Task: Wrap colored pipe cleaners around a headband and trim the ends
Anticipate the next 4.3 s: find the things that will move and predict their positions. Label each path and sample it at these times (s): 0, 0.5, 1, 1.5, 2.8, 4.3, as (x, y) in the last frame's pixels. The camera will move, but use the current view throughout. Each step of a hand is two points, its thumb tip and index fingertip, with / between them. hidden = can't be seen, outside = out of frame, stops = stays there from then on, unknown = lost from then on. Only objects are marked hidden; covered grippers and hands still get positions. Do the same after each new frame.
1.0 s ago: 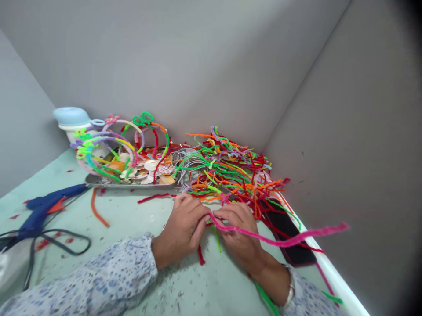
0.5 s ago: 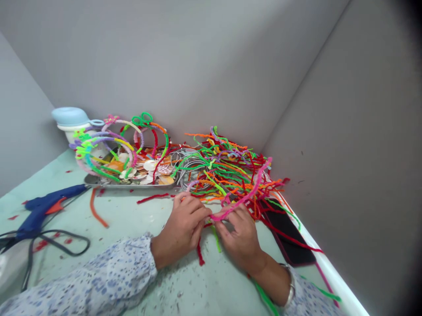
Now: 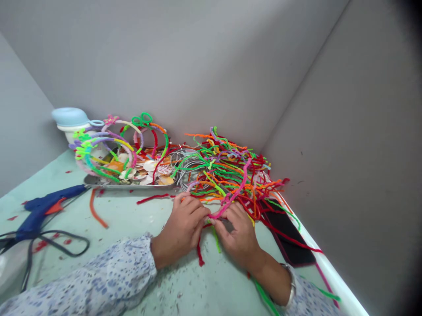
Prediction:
pink pipe cleaner: (237, 191) (227, 192) (229, 191) (221, 190) (216, 193) (217, 204)

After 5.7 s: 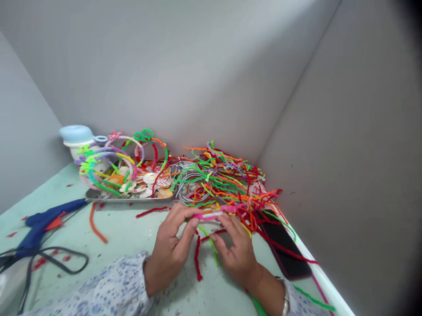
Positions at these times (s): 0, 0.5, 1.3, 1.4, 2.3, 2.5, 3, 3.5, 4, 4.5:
multicolored wrapped headband: (211, 217) (209, 229) (209, 232) (208, 232) (208, 234) (209, 234) (206, 237) stops
pink pipe cleaner: (218, 212) (217, 210) (214, 213) (214, 213) (213, 214) (210, 219) (194, 220) stops
left hand: (197, 219)/(203, 213) (202, 215)/(203, 216) (203, 215)/(201, 219) (202, 215)/(201, 218) (202, 214)/(201, 216) (201, 214)/(200, 217) (209, 223)/(204, 225) stops
right hand: (215, 234)/(215, 216) (216, 239)/(215, 214) (217, 232)/(213, 215) (208, 243)/(209, 217) (216, 224)/(217, 207) (218, 223)/(215, 218) (214, 229)/(211, 229) (212, 230)/(209, 225) (213, 230)/(210, 228) (215, 230)/(213, 227)

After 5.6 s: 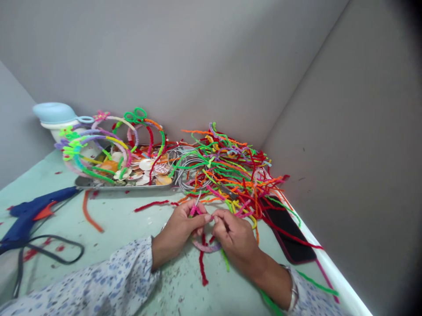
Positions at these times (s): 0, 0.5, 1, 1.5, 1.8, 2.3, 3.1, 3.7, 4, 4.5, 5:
multicolored wrapped headband: (208, 231) (207, 230) (207, 229) (209, 230) (210, 226) (209, 225) (209, 226) (205, 225) stops
pink pipe cleaner: (197, 211) (196, 210) (197, 209) (199, 210) (222, 212) (221, 210) (223, 210) (195, 204) stops
yellow-handled scissors: (238, 201) (238, 201) (238, 201) (238, 201) (238, 201) (237, 202) (289, 169) (224, 216) stops
left hand: (212, 216)/(205, 216) (211, 214)/(204, 213) (210, 212)/(206, 211) (212, 214)/(205, 215) (210, 210)/(203, 212) (208, 207)/(201, 208) (207, 208)/(202, 207) (204, 206)/(198, 206) stops
right hand: (220, 220)/(212, 220) (219, 219)/(213, 217) (216, 218)/(211, 218) (218, 217)/(211, 223) (244, 194)/(239, 189) (247, 210)/(234, 193) (276, 177)/(281, 158) (233, 224)/(221, 202) (230, 226)/(220, 205) (226, 225)/(218, 204) (229, 229)/(217, 207)

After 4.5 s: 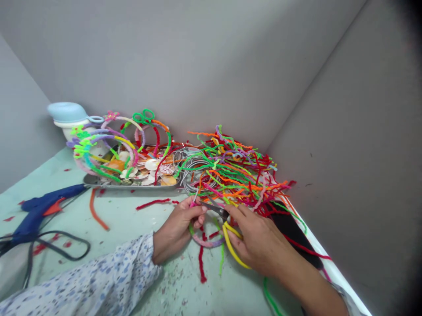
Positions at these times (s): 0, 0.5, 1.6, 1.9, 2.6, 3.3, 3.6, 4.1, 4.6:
multicolored wrapped headband: (210, 225) (210, 225) (209, 225) (210, 227) (210, 227) (213, 225) (213, 225) (216, 231) (217, 232)
pink pipe cleaner: (198, 204) (197, 204) (197, 203) (198, 204) (199, 205) (221, 210) (221, 209) (216, 218) (218, 219)
yellow-handled scissors: (226, 220) (227, 221) (228, 221) (228, 222) (230, 221) (244, 205) stops
left hand: (209, 209)/(203, 206) (209, 209)/(203, 206) (209, 209)/(203, 207) (210, 211)/(204, 208) (210, 212)/(204, 208) (211, 212)/(204, 209) (210, 211)/(202, 208) (216, 220)/(210, 216) (216, 221)/(211, 217)
right hand: (231, 229)/(222, 206) (234, 232)/(222, 210) (237, 231)/(220, 210) (237, 232)/(221, 209) (238, 233)/(221, 212) (249, 212)/(243, 197) (253, 210)/(250, 198) (227, 218)/(216, 220) (229, 223)/(222, 224)

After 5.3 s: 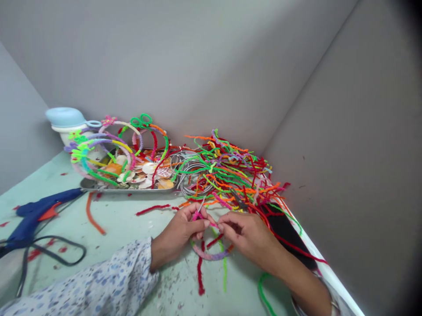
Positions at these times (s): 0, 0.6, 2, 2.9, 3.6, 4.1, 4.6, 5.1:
multicolored wrapped headband: (212, 234) (210, 237) (210, 238) (212, 237) (215, 254) (215, 254) (214, 255) (215, 258)
pink pipe cleaner: (214, 224) (214, 225) (211, 228) (247, 229) (230, 258) (235, 258) (238, 253) (259, 214)
left hand: (213, 223)/(207, 219) (214, 225)/(207, 222) (214, 230)/(207, 221) (202, 209)/(204, 211) (211, 221)/(211, 225) (213, 220)/(215, 222) (215, 222)/(213, 226) (215, 223)/(213, 227)
right hand: (223, 226)/(216, 231) (225, 232)/(221, 237) (223, 233)/(218, 237) (255, 219)/(236, 210) (218, 226)/(209, 221) (221, 227)/(214, 224) (221, 223)/(217, 224) (221, 220)/(219, 228)

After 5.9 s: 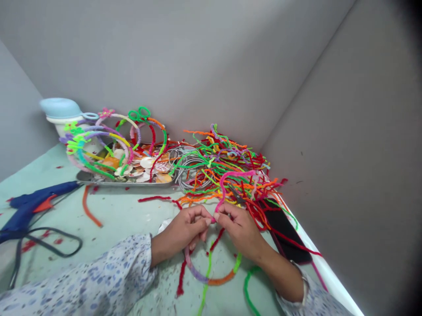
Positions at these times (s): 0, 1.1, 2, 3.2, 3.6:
multicolored wrapped headband: (213, 253) (212, 247) (211, 247) (211, 243) (210, 240)
pink pipe cleaner: (225, 178) (226, 175) (222, 186) (218, 188) (220, 192)
left hand: (213, 220)/(211, 223) (210, 213)/(206, 221) (209, 214)/(208, 220) (205, 210)/(207, 206) (205, 208)/(207, 206)
right hand: (218, 214)/(220, 225) (215, 214)/(212, 213) (216, 214)/(212, 216) (216, 212)/(220, 192) (219, 209)/(219, 198)

